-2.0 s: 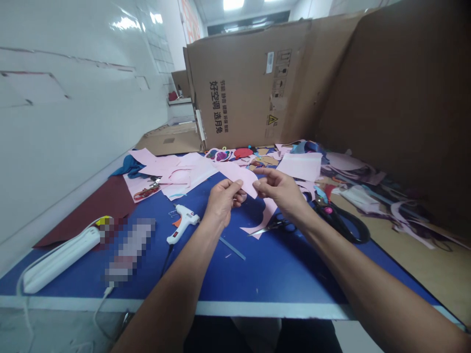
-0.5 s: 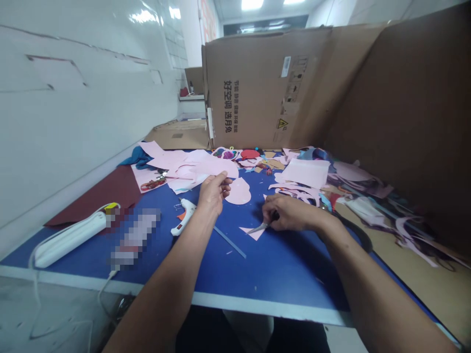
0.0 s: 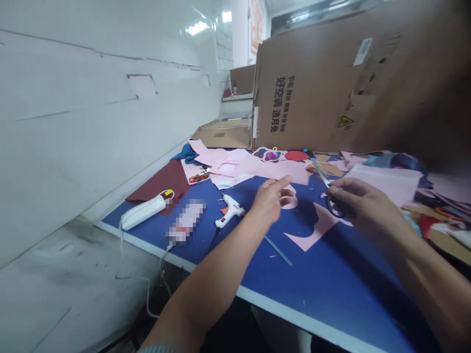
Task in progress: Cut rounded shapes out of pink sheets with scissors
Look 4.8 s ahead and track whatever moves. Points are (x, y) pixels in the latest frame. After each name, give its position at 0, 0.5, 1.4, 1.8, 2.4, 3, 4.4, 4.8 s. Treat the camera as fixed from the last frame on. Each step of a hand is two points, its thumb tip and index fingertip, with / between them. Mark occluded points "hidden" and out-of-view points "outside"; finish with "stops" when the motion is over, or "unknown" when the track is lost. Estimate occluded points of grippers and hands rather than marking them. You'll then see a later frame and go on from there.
pink leaf-shaped sheet: (280, 172) (290, 175) (280, 168) (290, 170) (292, 179) (279, 171) (265, 169) (266, 168)
small black-handled scissors: (330, 193) (330, 189) (329, 181) (344, 176) (347, 176) (350, 173) (311, 187) (311, 185)
left hand: (295, 174)/(284, 182) (300, 178)/(296, 185) (296, 172)/(284, 179) (306, 177)/(296, 186) (317, 190)/(313, 197) (300, 177)/(297, 182) (287, 173)/(283, 172) (290, 173)/(284, 173)

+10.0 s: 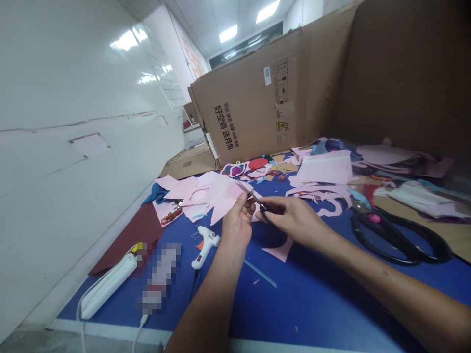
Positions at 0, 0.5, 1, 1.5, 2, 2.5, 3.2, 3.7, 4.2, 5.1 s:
pink leaf-shaped sheet: (227, 194) (228, 194) (228, 194) (227, 195) (227, 194) (226, 194) (226, 195) (221, 196) (225, 196) (252, 205)
small black-handled scissors: (260, 204) (260, 204) (260, 204) (260, 205) (261, 205) (261, 205) (263, 205) (284, 215) (289, 225) (296, 230)
left hand: (246, 193)/(245, 193) (245, 194)/(246, 192) (245, 194)/(246, 193) (245, 194)/(245, 193) (246, 194)/(245, 193) (245, 194)/(246, 193) (247, 195)/(246, 194) (237, 194)/(238, 194) (244, 196)/(246, 196) (274, 214)/(275, 212)
right hand: (263, 213)/(253, 203) (263, 213)/(253, 203) (263, 214)/(253, 203) (263, 214)/(253, 204) (262, 214)/(252, 204) (262, 214)/(252, 205) (264, 216)/(257, 206) (288, 225)/(278, 213) (316, 235)/(300, 229) (272, 201)/(269, 199)

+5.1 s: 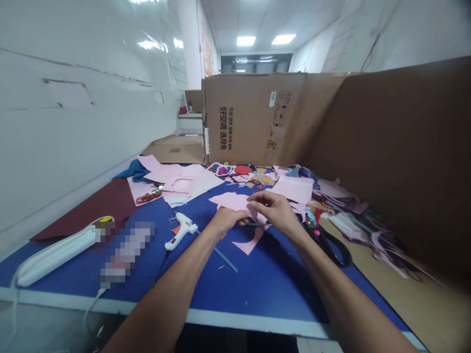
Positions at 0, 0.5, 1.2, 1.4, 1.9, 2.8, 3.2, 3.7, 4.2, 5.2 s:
pink leaf-shaped sheet: (234, 202) (239, 201) (241, 196) (242, 198) (241, 198) (240, 194) (254, 191) (252, 191) (255, 189) (246, 183)
left hand: (251, 213)/(252, 212) (251, 217)/(250, 210) (243, 199)/(237, 203) (244, 199)/(237, 204) (242, 199)/(235, 204) (243, 199)/(235, 203) (241, 193)/(241, 196) (245, 200)/(239, 204) (253, 210)/(251, 205) (241, 197)/(235, 200)

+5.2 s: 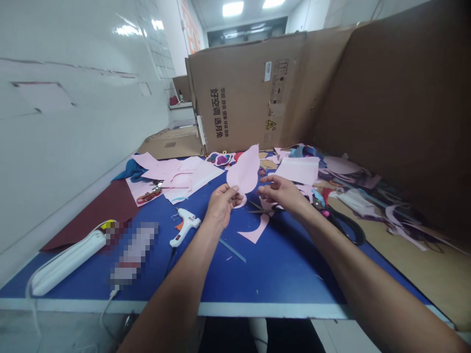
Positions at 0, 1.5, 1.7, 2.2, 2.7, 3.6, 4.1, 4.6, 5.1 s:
pink leaf-shaped sheet: (245, 171) (226, 165) (224, 164) (224, 168) (226, 169) (226, 165) (225, 168) (223, 165) (224, 162)
small black-handled scissors: (265, 212) (263, 206) (264, 200) (256, 194) (243, 200) stops
left hand: (242, 187)/(236, 191) (226, 182)/(221, 184) (225, 182)/(219, 184) (223, 181)/(220, 183) (225, 184)/(221, 182) (227, 181)/(219, 182) (224, 178)/(218, 186) (225, 177)/(221, 185) (226, 178)/(223, 184)
right hand: (257, 190)/(260, 185) (271, 213)/(266, 205) (271, 208)/(267, 204) (257, 201)/(251, 191) (245, 212)/(240, 202) (246, 212)/(241, 205) (247, 211)/(240, 204) (249, 210)/(241, 201) (251, 209)/(242, 199)

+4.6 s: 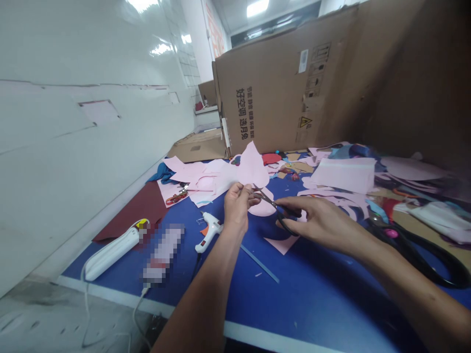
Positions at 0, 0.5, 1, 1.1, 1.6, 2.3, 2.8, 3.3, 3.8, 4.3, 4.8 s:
pink leaf-shaped sheet: (252, 168) (253, 164) (261, 164) (263, 165) (270, 168) (274, 168) stops
left hand: (254, 181)/(249, 190) (255, 182)/(251, 189) (260, 186)/(258, 190) (262, 188)/(259, 191) (266, 189)/(263, 193) (269, 190)/(266, 193) stops

